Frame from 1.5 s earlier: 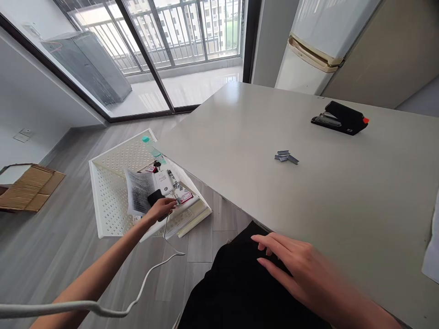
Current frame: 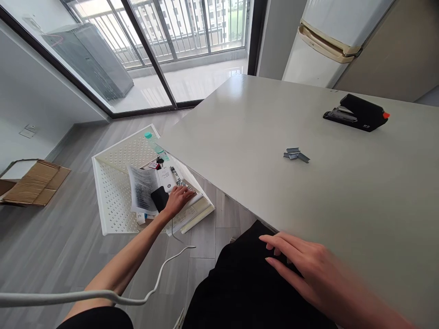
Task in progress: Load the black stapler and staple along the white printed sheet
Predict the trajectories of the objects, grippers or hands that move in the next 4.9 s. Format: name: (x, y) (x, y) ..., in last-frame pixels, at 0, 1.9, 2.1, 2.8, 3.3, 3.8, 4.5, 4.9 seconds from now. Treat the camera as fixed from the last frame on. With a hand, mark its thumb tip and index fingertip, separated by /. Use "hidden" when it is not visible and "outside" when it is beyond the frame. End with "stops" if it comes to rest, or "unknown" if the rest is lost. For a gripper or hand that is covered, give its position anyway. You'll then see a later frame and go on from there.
black stapler with orange button: (357, 113) (357, 113) (357, 113) (357, 113) (357, 113) (353, 95) (367, 163) (367, 163)
left hand: (193, 196)/(192, 190) (188, 181)/(185, 175) (178, 176)/(174, 174) (309, 116)/(294, 126) (327, 123)/(316, 126) (319, 104)/(304, 120) (355, 159)/(343, 153) (363, 158)/(348, 154)
right hand: (272, 258)/(259, 243) (275, 259)/(261, 247) (299, 273)/(280, 257) outside outside (358, 96)/(359, 89) outside/(392, 154) outside

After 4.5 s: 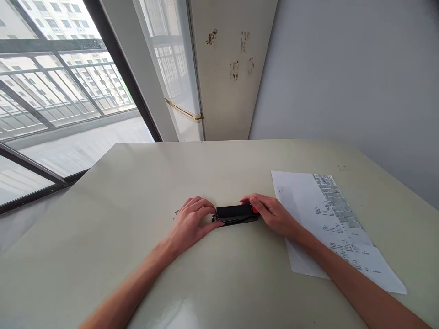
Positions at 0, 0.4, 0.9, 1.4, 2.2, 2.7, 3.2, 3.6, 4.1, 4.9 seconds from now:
black stapler with orange button: (235, 215) (236, 215) (236, 214) (236, 214) (219, 196) (197, 187) (226, 202) (239, 216) (239, 215) (222, 162)
white printed sheet: (321, 227) (321, 227) (317, 226) (321, 225) (290, 228) (216, 228) stops
pile of staple strips: (176, 214) (176, 214) (176, 214) (176, 214) (176, 214) (176, 214) (176, 214) (176, 221) (168, 173) (196, 167)
left hand: (223, 223)/(217, 218) (225, 221)/(219, 218) (224, 219)/(219, 217) (227, 217)/(225, 207) (210, 202)/(205, 192) (187, 192)/(183, 181) (197, 215)/(193, 190) (177, 229)/(183, 218) (177, 171)/(177, 171) (201, 169)/(198, 161)
right hand: (250, 200)/(240, 206) (269, 190)/(263, 188) (308, 211)/(303, 195) (314, 212)/(308, 196) (284, 213)/(278, 199) (230, 197)/(237, 167) (226, 207)/(226, 196) (239, 222)/(238, 211) (239, 220)/(236, 211) (222, 167)/(222, 160)

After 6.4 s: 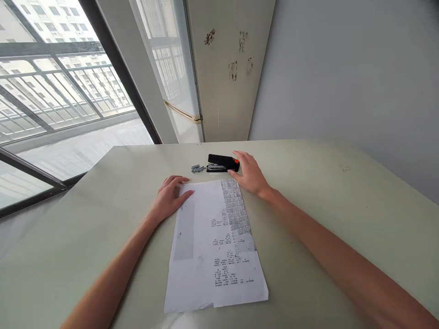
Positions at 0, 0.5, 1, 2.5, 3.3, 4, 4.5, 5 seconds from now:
black stapler with orange button: (223, 164) (267, 178) (276, 211) (287, 212) stops
single staple strip: hidden hidden hidden hidden (238, 207) (248, 211) (250, 214) (250, 214)
left hand: (192, 190)/(190, 182) (191, 190)/(189, 182) (201, 179)/(198, 176) (207, 166)/(204, 167) (243, 209)/(244, 208) (244, 213)/(247, 205) (252, 218)/(250, 210) (253, 217)/(253, 212)
right hand: (230, 171)/(230, 155) (266, 181)/(268, 176) (279, 208)/(275, 209) (290, 222)/(285, 211) (288, 221)/(282, 210) stops

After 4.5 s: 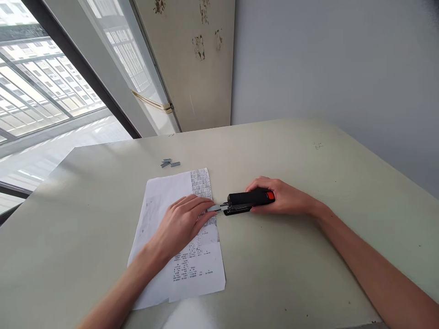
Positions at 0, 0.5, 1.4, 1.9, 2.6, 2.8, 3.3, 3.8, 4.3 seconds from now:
black stapler with orange button: (250, 201) (250, 202) (239, 215) (236, 221) (241, 235) (247, 236) (241, 237) (229, 238) (231, 237)
white printed sheet: (178, 233) (178, 233) (178, 233) (178, 233) (173, 270) (185, 262) (184, 258) stops
left hand: (216, 213)/(217, 205) (216, 212)/(219, 206) (226, 220)/(216, 213) (193, 289)/(198, 237) outside outside/(220, 321) (211, 300)/(228, 258) (224, 283)/(237, 251) (225, 284)/(237, 254)
right hand: (252, 211)/(247, 199) (251, 212)/(247, 199) (248, 191)/(233, 199) (238, 205)/(236, 211) (239, 209)/(246, 223) (239, 214)/(246, 223) (213, 202)/(212, 201) (212, 214)/(208, 205) (213, 213)/(211, 205)

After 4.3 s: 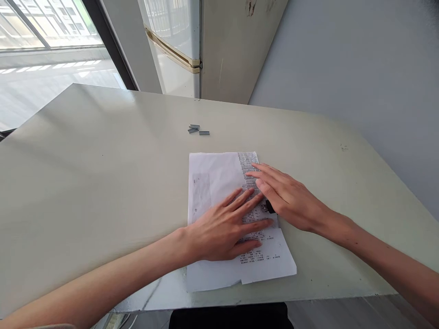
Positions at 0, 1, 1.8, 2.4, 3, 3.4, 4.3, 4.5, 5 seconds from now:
black stapler with orange button: (271, 207) (306, 201) (283, 204) (341, 206) (359, 169) (263, 153) (249, 158) (249, 158) (253, 163)
white printed sheet: (232, 218) (232, 218) (232, 218) (258, 221) (334, 192) stops
single staple strip: hidden hidden hidden hidden hidden hidden hidden (218, 158) (223, 150)
left hand: (262, 246)/(273, 223) (260, 243)/(270, 223) (238, 240)/(255, 215) (232, 249)/(250, 213) (322, 209)/(330, 189) (219, 148)/(221, 152) (216, 150)/(216, 148) (208, 142)/(209, 143) (197, 134)/(212, 138)
right hand: (258, 181)/(246, 175) (248, 190)/(238, 174) (292, 213)/(282, 197) (353, 215)/(349, 207) (373, 178)/(369, 171) (267, 159)/(267, 151) (272, 147)/(258, 147) (273, 147)/(258, 149) (262, 171)/(259, 160)

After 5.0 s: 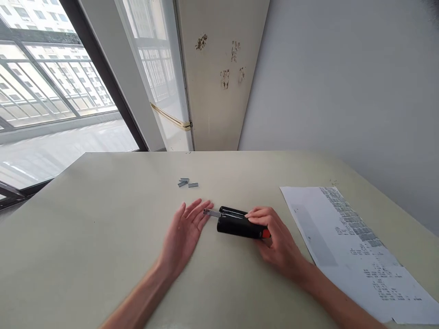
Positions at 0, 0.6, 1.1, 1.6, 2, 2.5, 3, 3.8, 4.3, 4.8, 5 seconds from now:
black stapler with orange button: (244, 225) (240, 238) (247, 228) (246, 221) (221, 197) (206, 190) stops
white printed sheet: (346, 247) (346, 247) (346, 247) (346, 247) (346, 247) (346, 247) (346, 247) (347, 249) (327, 257) (212, 294) (207, 297)
single staple strip: (213, 213) (202, 226) (201, 228) (199, 230) (182, 235) (185, 235) (261, 241) (356, 246) (402, 248) stops
left hand: (186, 201)/(202, 200) (200, 209)/(216, 210) (217, 229)/(220, 208) (218, 226)/(219, 209) (187, 212)/(198, 210) (181, 209)/(199, 206) (206, 212)/(226, 220) (215, 217)/(224, 225) (219, 225)/(230, 238) (227, 276)/(229, 239) (223, 277)/(226, 236)
right hand: (254, 233)/(247, 224) (255, 246)/(241, 250) (256, 235)/(256, 231) (251, 228)/(257, 221) (218, 204)/(228, 197) (209, 201)/(206, 192) (261, 237)/(254, 229) (359, 237)/(348, 220) (322, 254)/(314, 225) (229, 268)/(222, 237) (241, 243)/(230, 222)

